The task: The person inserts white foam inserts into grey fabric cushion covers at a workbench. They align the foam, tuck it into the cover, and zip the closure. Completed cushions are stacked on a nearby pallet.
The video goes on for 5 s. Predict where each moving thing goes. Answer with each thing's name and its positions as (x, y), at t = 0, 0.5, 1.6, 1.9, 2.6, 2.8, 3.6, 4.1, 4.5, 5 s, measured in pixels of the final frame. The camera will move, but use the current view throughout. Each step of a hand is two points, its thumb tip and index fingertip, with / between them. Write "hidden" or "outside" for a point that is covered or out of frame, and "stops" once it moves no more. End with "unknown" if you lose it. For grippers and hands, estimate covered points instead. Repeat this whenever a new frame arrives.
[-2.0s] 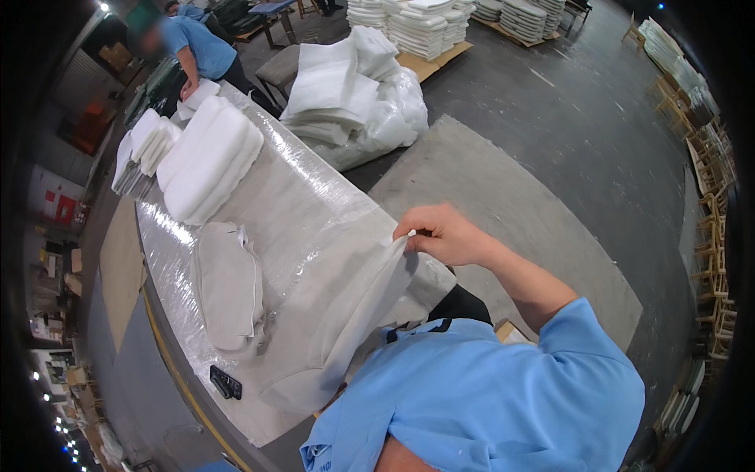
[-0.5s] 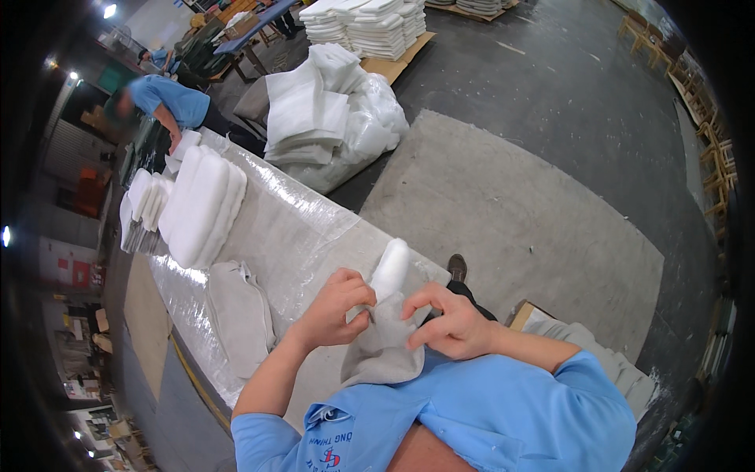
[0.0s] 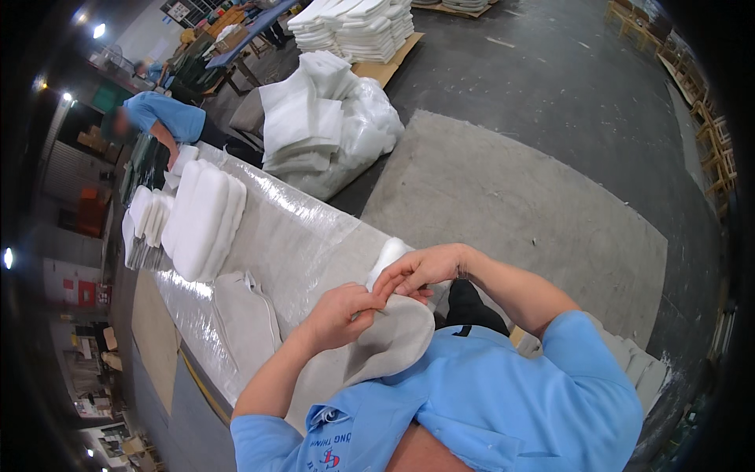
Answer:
grey fabric cushion cover with white foam insert: (389, 334) (380, 336) (369, 346) (367, 344) (355, 337) (352, 332) (355, 315) (357, 305) (363, 292) (378, 287)
left hand: (367, 315)/(380, 309) (366, 298)/(372, 308) (374, 319)/(384, 313) (370, 314)/(378, 309) (376, 316)/(362, 318) (369, 296)/(368, 289) (387, 281)/(378, 281) (391, 268)/(389, 261) (389, 244)/(383, 253) (399, 235)/(397, 247)
right hand: (399, 295)/(378, 302) (401, 319)/(404, 310) (396, 324)/(384, 317) (389, 324)/(383, 326) (394, 300)/(394, 302) (395, 294)/(394, 297) (397, 277)/(400, 290) (397, 268)/(402, 275) (401, 250)/(400, 257) (411, 244)/(411, 256)

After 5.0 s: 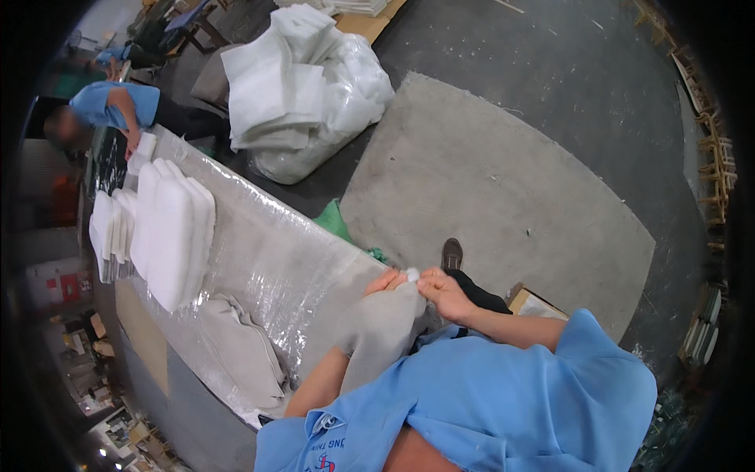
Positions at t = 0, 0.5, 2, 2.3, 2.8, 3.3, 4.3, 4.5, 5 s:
grey fabric cushion cover with white foam insert: (382, 333) (405, 315) (391, 351) (385, 353) (326, 339) (340, 315) (405, 332) (415, 339) (440, 344)
left hand: (405, 274)/(401, 285) (427, 257)/(423, 272) (382, 311)/(380, 300) (381, 354)/(380, 349) (272, 366)/(273, 349) (284, 306)/(286, 287) (390, 305)/(389, 309) (394, 306)/(388, 313) (406, 315)/(400, 324)
right hand: (417, 283)/(416, 292) (430, 267)/(425, 280) (411, 365)/(365, 367) (411, 356)/(374, 363) (372, 324)/(351, 303) (372, 369)/(363, 322) (440, 263)/(429, 261) (423, 277)/(411, 265) (447, 300)/(441, 299)

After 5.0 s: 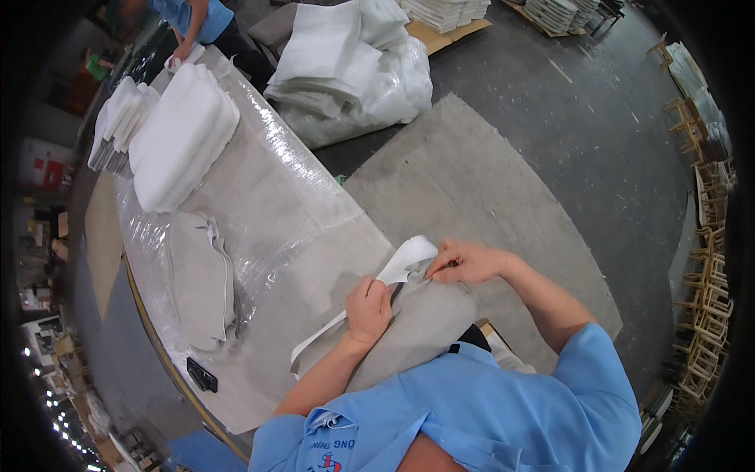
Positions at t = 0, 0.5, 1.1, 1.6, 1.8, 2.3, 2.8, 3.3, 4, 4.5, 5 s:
grey fabric cushion cover with white foam insert: (415, 324) (411, 319) (389, 303) (391, 293) (404, 294) (423, 299) (406, 294) (389, 288) (398, 298) (415, 298) (417, 302)
left hand: (389, 285)/(380, 293) (389, 282)/(378, 289) (388, 268)/(385, 270) (382, 248)/(382, 252) (394, 251)/(383, 260) (406, 244)/(396, 260) (395, 243)/(386, 255) (377, 242)/(373, 254) (399, 239)/(390, 246) (412, 249)/(403, 250) (420, 244)/(407, 250)
right hand: (437, 279)/(430, 278) (404, 267)/(405, 267) (443, 250)/(438, 244) (429, 242)/(422, 239) (435, 243)/(420, 238) (433, 250)/(410, 256) (434, 246)/(413, 251) (419, 253)/(413, 264) (408, 291)/(407, 281) (430, 237)/(425, 239) (429, 244)/(432, 248)

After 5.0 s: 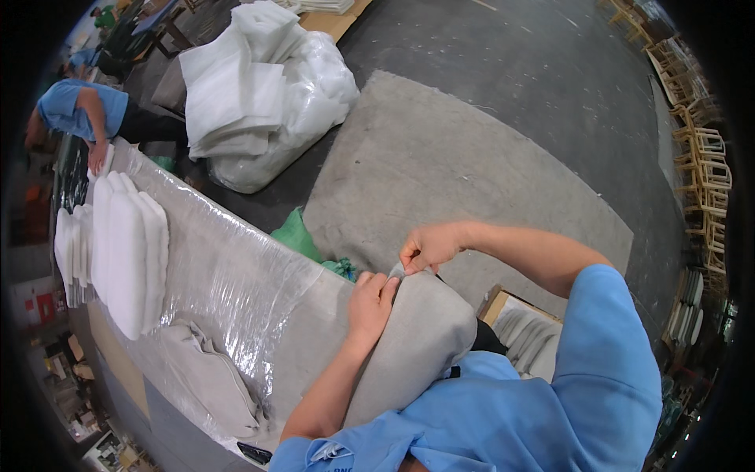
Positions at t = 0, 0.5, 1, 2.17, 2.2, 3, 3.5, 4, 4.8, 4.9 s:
grey fabric cushion cover with white foam insert: (415, 342) (425, 333) (416, 337) (401, 351) (399, 347) (411, 337) (412, 326) (354, 362) (284, 339) (278, 349)
left hand: (395, 280)/(385, 290) (397, 265)/(391, 281) (397, 268)/(390, 281) (390, 272)/(387, 277) (389, 270)/(386, 273) (402, 278)/(409, 278) (394, 260)/(397, 246) (303, 382)/(306, 368) (228, 326)/(233, 294) (216, 323)/(228, 280)
right hand: (406, 276)/(410, 276) (406, 260)/(411, 266) (408, 260)/(408, 264) (393, 286)/(395, 293) (391, 285)/(393, 292) (413, 268)/(410, 275) (428, 242)/(418, 270) (419, 357)/(382, 339) (333, 403)/(308, 351) (336, 428)/(303, 373)

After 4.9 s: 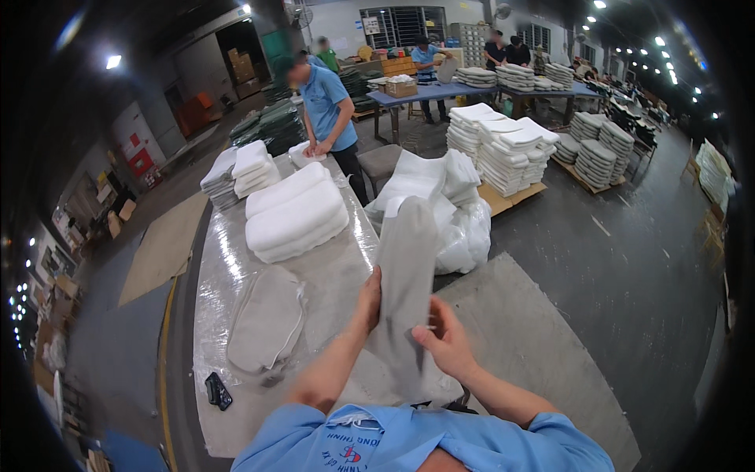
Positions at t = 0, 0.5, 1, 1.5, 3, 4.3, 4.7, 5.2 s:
grey fabric cushion cover with white foam insert: (406, 295) (371, 347) (396, 370) (402, 370) (415, 365) (425, 382) (439, 383) (446, 392)
left hand: (380, 267)/(391, 265) (374, 335)/(379, 342) (393, 359)/(390, 366) (485, 338)/(475, 348) (466, 356)/(461, 350) (463, 354)/(457, 358) (474, 356)/(467, 359) (467, 360)/(460, 364)
right hand: (414, 331)/(421, 300) (423, 336)/(441, 316) (445, 365)/(445, 361) (447, 369)/(435, 371) (453, 367)/(443, 372) (462, 366)/(452, 366) (479, 363)/(468, 362) (471, 358)/(463, 365)

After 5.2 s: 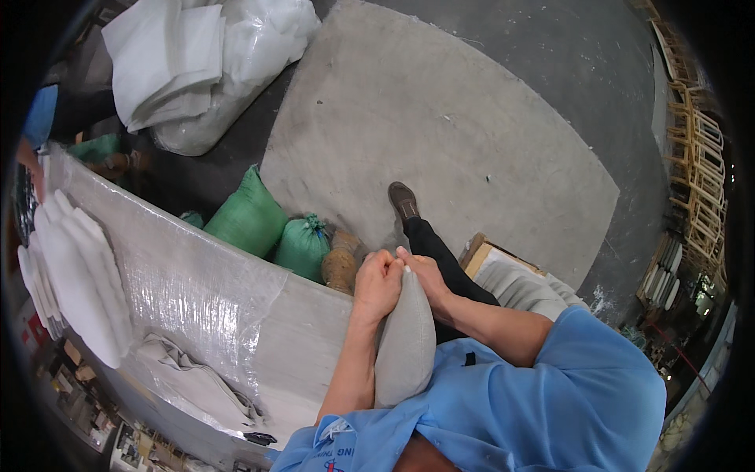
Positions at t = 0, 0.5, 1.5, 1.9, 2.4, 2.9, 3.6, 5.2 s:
grey fabric cushion cover with white foam insert: (406, 340) (412, 327) (411, 326) (419, 328) (384, 334) (381, 338) (369, 328) (363, 338)
left hand: (398, 260)/(392, 269) (408, 238)/(400, 247) (394, 244)/(392, 250) (395, 250)/(391, 257) (379, 241)/(384, 240) (363, 317)/(357, 302) (333, 329)/(320, 326) (320, 364)/(321, 365)
right hand: (400, 248)/(397, 269) (421, 221)/(413, 250) (384, 250)/(380, 258) (381, 258)/(379, 265) (362, 253)/(365, 269) (379, 246)/(375, 252) (352, 272)/(354, 269) (330, 306)/(340, 286)

